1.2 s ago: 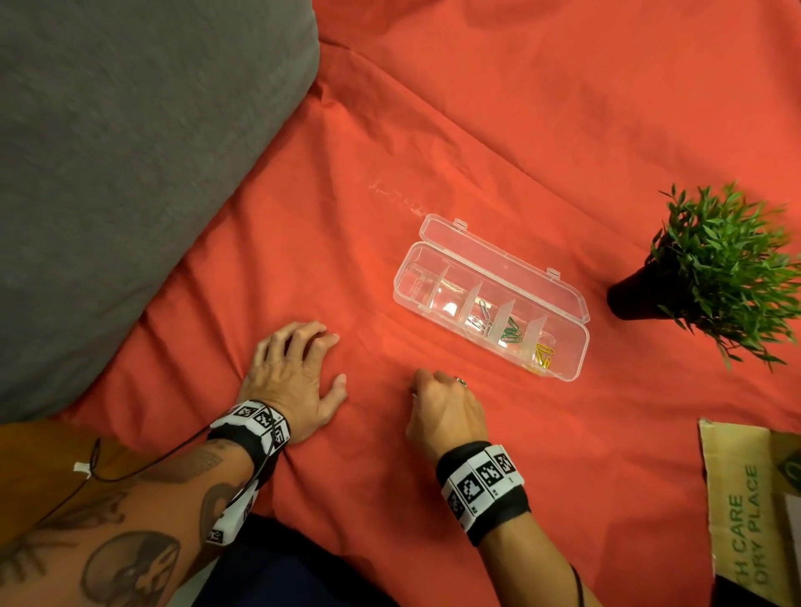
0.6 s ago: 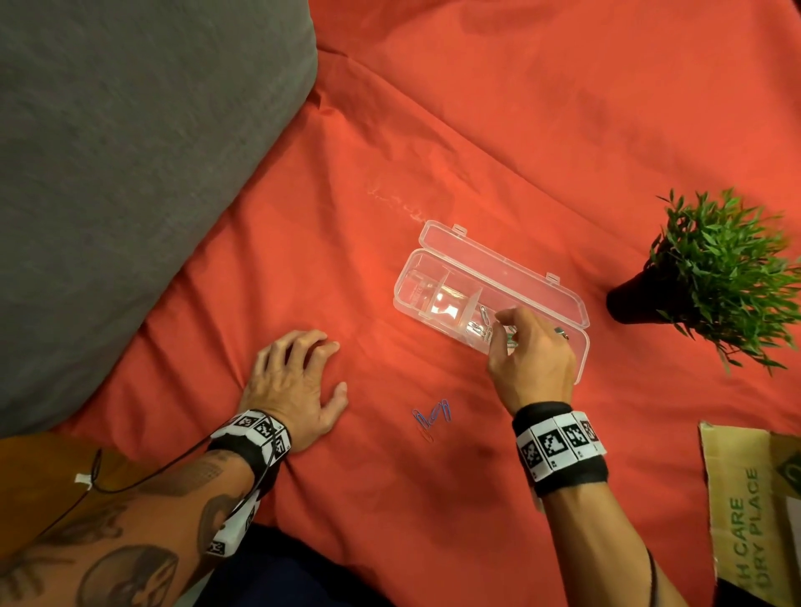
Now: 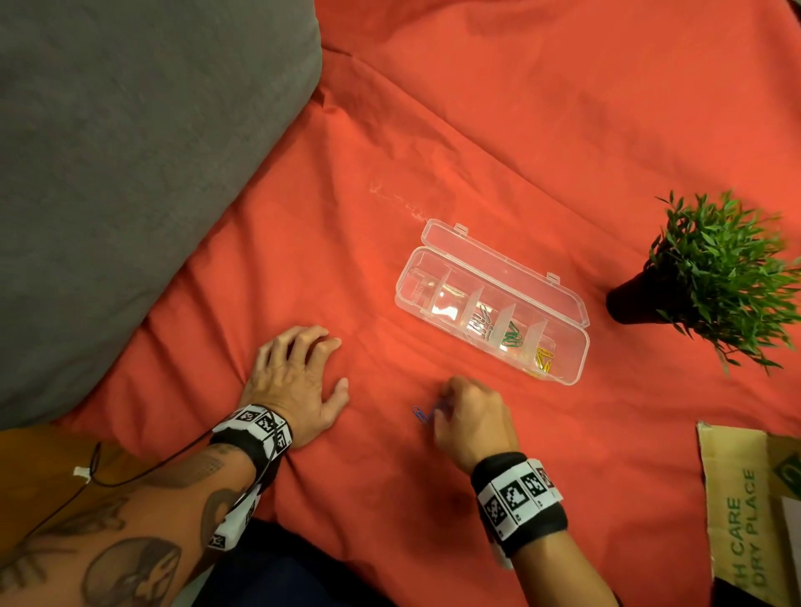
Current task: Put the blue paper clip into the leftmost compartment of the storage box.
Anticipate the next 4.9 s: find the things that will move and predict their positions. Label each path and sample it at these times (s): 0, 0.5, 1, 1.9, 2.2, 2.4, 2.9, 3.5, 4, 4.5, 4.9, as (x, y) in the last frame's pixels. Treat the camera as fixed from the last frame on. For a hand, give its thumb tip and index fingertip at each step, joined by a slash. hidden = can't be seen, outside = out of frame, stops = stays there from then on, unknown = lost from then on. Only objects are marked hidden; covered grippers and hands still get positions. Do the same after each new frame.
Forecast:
blue paper clip: (444, 407) (435, 398) (438, 366) (442, 310) (442, 310) (442, 310) (442, 310) hidden hidden hidden hidden
pair of blue paper clips: (423, 415) (423, 415) (423, 415) (428, 397) (430, 391) (450, 341) (447, 300) stops
red paper clip: (424, 425) (424, 425) (424, 425) (424, 425) (424, 425) (424, 425) (424, 425) hidden hidden (422, 278) (431, 302)
right hand: (442, 411)/(443, 401) (440, 403)/(438, 398) (463, 312)/(461, 306) (429, 411)/(430, 401) (428, 396)/(426, 393) (447, 351)/(446, 349) (464, 301)/(462, 290) (423, 411)/(429, 405) (431, 406)/(429, 396) (438, 290)/(429, 284) (442, 297)/(433, 290)

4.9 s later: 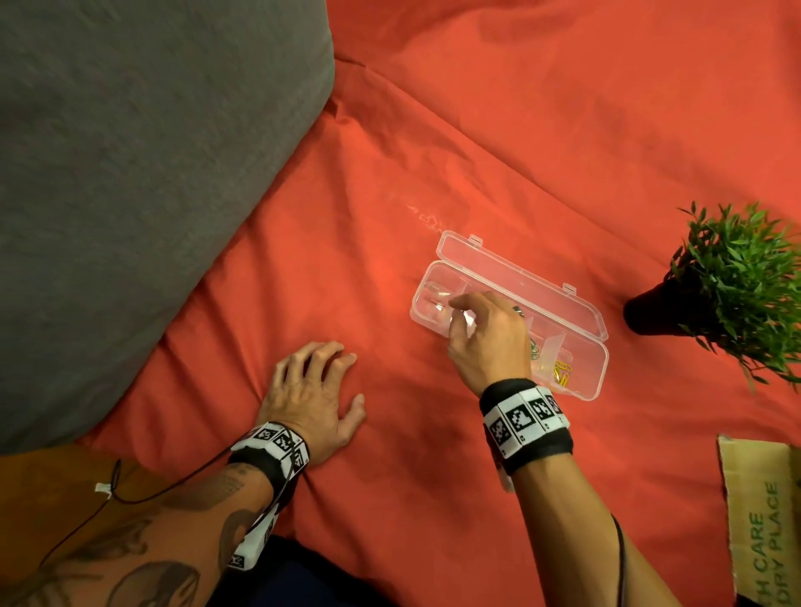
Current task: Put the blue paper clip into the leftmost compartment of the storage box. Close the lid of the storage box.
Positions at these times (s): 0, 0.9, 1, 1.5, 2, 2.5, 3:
clear plastic storage box: (512, 320) (500, 321) (502, 323) (479, 363) (475, 387) (475, 421) (473, 416)
left hand: (360, 401)/(348, 360) (414, 308)/(395, 298) (427, 293)/(415, 284) (404, 319)/(397, 324) (415, 326)/(418, 312) (407, 297)/(409, 328) (403, 377)/(404, 327)
right hand: (459, 313)/(450, 306) (602, 360)/(602, 343) (602, 359)/(606, 341) (594, 385)/(606, 375) (596, 451)/(597, 422) (574, 476)/(570, 454) (546, 492)/(564, 450)

